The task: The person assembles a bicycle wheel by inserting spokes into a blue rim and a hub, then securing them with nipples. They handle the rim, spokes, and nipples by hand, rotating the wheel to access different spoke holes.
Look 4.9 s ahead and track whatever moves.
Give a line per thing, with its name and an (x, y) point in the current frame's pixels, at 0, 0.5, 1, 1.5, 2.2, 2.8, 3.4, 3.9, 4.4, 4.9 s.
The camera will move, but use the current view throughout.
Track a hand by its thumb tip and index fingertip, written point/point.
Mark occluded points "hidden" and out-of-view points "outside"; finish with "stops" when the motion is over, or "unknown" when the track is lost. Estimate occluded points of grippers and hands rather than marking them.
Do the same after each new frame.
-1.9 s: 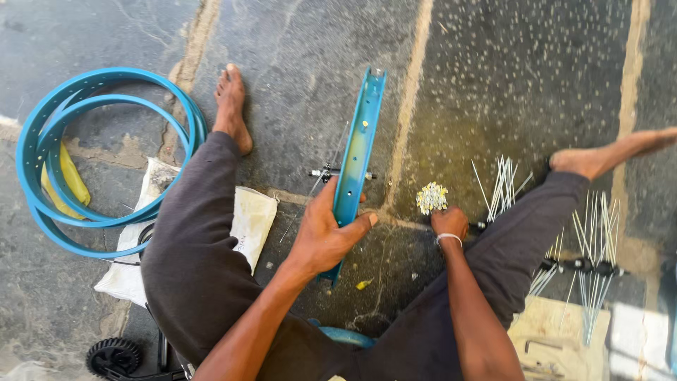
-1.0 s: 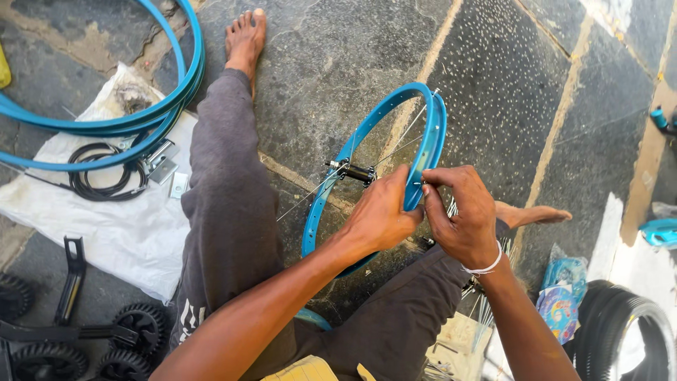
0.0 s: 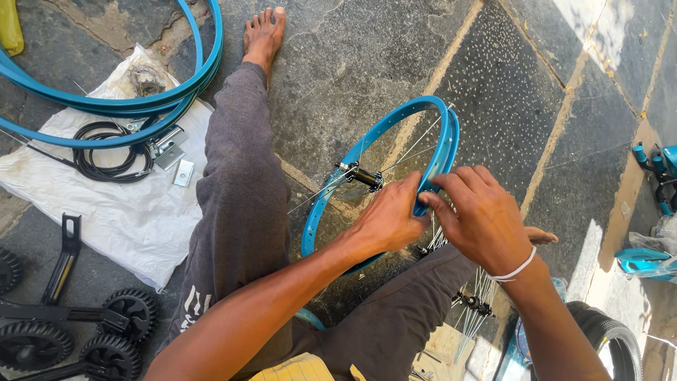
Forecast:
blue wheel rim: (388, 180) (388, 183) (385, 182) (386, 178) (389, 181) (392, 176) (391, 166) (390, 165) (374, 177) (374, 175)
black wheel hub with spokes: (363, 177) (362, 178) (359, 178) (360, 175) (360, 179) (383, 177) (372, 172) (380, 183) stops
left hand: (424, 215)/(418, 193) (424, 219)/(420, 195) (425, 218)/(420, 188) (420, 213)/(417, 184) (418, 220)/(410, 193) (376, 236)/(375, 195) (383, 224)/(374, 204) (373, 230)/(376, 204) (367, 231)/(359, 200) (370, 239)/(362, 212)
right hand: (429, 198)/(437, 188) (428, 194)/(439, 188) (430, 188)/(435, 171) (427, 196)/(432, 174) (430, 191)/(441, 190) (359, 189)/(367, 181) (355, 200)/(362, 182) (358, 199)/(367, 185) (372, 242)/(382, 242) (372, 234)/(377, 232)

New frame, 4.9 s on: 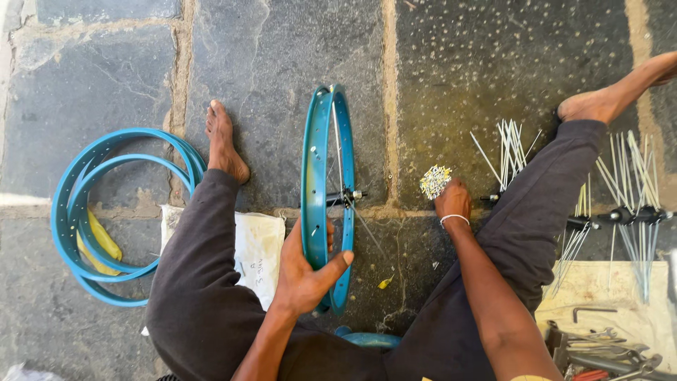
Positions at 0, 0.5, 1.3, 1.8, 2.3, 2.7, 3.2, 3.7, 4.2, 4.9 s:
blue wheel rim: (322, 193) (316, 197) (323, 197) (317, 204) (320, 206) (322, 206) (325, 209) (324, 198) stops
black wheel hub with spokes: (336, 198) (327, 200) (304, 211) (300, 213) (303, 212) (306, 210) (299, 229) (337, 225) (338, 212) (338, 198)
left hand: (349, 258)/(330, 235) (343, 247)/(323, 230) (365, 232)/(352, 207) (369, 240)/(353, 209) (369, 244)/(356, 213) (372, 247)/(360, 215) (333, 279)/(326, 236) (296, 258)/(308, 254) (308, 215)/(309, 225) (312, 215)/(313, 224)
right hand: (445, 191)/(450, 185) (440, 191)/(446, 187) (342, 229)/(323, 220) (353, 222)/(328, 219) (344, 238)/(343, 220) (342, 231)/(357, 224) (391, 126)/(370, 94) (362, 122)/(353, 105) (360, 243)/(360, 238) (299, 216)/(285, 210)

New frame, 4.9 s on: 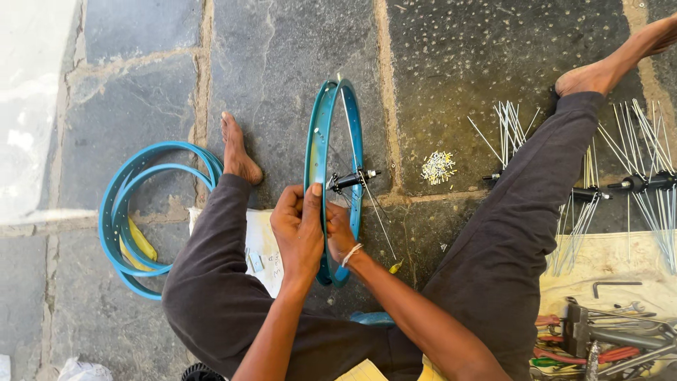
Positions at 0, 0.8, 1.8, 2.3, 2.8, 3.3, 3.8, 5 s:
blue wheel rim: (328, 178) (324, 164) (328, 160) (325, 173) (322, 175) (315, 180) stops
black wheel hub with spokes: (348, 180) (342, 162) (346, 161) (340, 163) (338, 173) (329, 180) (318, 172) (294, 186)
left hand: (315, 188)/(319, 199) (345, 225)/(326, 198) (350, 219)/(331, 186) (346, 214)/(333, 193) (344, 212)/(332, 195) (343, 226)/(329, 201) (335, 213)/(319, 194) (353, 209)/(333, 180)
right hand: (318, 204)/(306, 201) (350, 212)/(343, 191) (354, 179)/(346, 174) (340, 191)/(338, 180) (335, 196)/(333, 185) (421, 166)/(435, 157) (456, 172)/(463, 171) (319, 190)/(301, 187)

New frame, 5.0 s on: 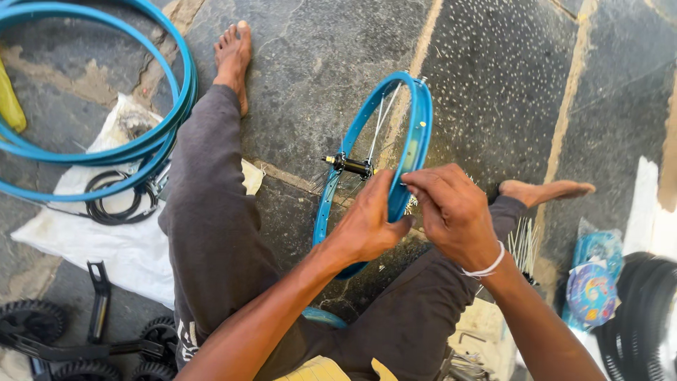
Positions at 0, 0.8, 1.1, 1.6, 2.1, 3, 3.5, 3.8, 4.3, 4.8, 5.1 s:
blue wheel rim: (381, 169) (370, 168) (371, 166) (370, 164) (370, 168) (376, 169) (368, 150) (366, 145) (376, 153) (369, 159) (363, 160)
black wheel hub with spokes: (353, 165) (345, 167) (345, 164) (344, 163) (345, 167) (347, 170) (343, 149) (348, 158) (351, 162) (343, 168) (338, 169)
left hand: (410, 218)/(403, 182) (411, 217)/(405, 177) (413, 216)/(406, 181) (413, 209)/(409, 174) (411, 213)/(408, 176) (412, 206)/(401, 174) (366, 214)/(354, 192) (369, 219)/(362, 195) (380, 219)/(375, 189) (387, 221)/(388, 182) (388, 222)/(389, 185)
right hand: (413, 188)/(407, 177) (408, 189)/(405, 178) (407, 188)/(412, 180) (410, 183)/(414, 173) (408, 184)/(413, 175) (398, 184)/(404, 172) (397, 220)/(405, 228) (396, 227)/(402, 228) (416, 185)/(415, 185) (393, 196)/(394, 173) (396, 193)/(400, 170)

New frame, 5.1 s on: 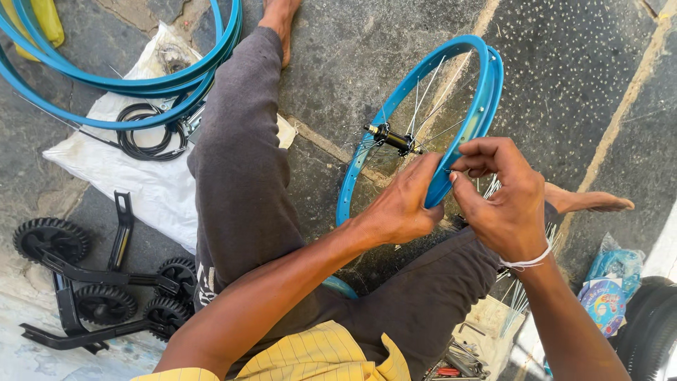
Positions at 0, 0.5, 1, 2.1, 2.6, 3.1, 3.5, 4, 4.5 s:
blue wheel rim: (423, 132) (420, 134) (417, 135) (416, 141) (419, 142) (427, 138) (434, 136) (437, 136) (442, 135)
black wheel hub with spokes: (394, 140) (390, 140) (401, 146) (412, 151) (413, 151) (424, 147) (400, 139) (422, 144) (403, 138)
left hand: (439, 203)/(448, 163) (435, 204)/(442, 169) (386, 171)/(387, 144) (372, 168)/(362, 139) (378, 166)/(365, 134) (402, 197)/(385, 177) (412, 193)/(403, 172) (418, 192)/(406, 163) (424, 188)/(410, 163)
right hand: (457, 174)/(467, 148) (436, 181)/(444, 165) (365, 169)/(349, 165) (357, 170)/(338, 157) (360, 158)/(336, 158) (396, 199)/(392, 182) (338, 160)/(338, 154) (366, 110)/(360, 101) (374, 162)/(376, 167)

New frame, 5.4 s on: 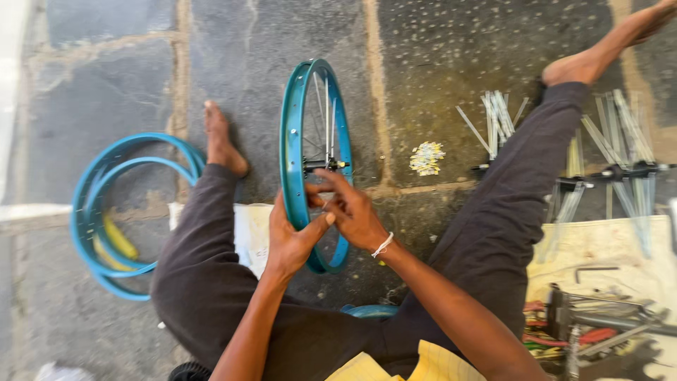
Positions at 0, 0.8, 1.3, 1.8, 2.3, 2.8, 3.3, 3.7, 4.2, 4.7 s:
blue wheel rim: (311, 164) (310, 147) (306, 151) (313, 151) (311, 145) (305, 149) (294, 146) (300, 157) (304, 160) (330, 159)
black wheel hub with spokes: (323, 165) (289, 167) (283, 177) (289, 175) (289, 169) (287, 171) (276, 167) (282, 171) (285, 171) (299, 175)
left hand: (330, 214)/(312, 189) (342, 214)/(319, 196) (340, 214)/(318, 188) (345, 214)/(321, 187) (343, 214)/(319, 191) (348, 214)/(323, 183) (344, 192)/(320, 166) (353, 197)/(328, 171) (354, 195)/(333, 168) (311, 199)/(301, 179)
right hand: (326, 197)/(325, 173) (430, 158)/(437, 156) (423, 163)/(428, 161) (427, 163)/(430, 158) (416, 140)/(415, 135) (404, 121)/(402, 117) (322, 170)/(308, 146) (334, 168)/(328, 153) (323, 178)/(322, 167) (347, 186)/(333, 190)

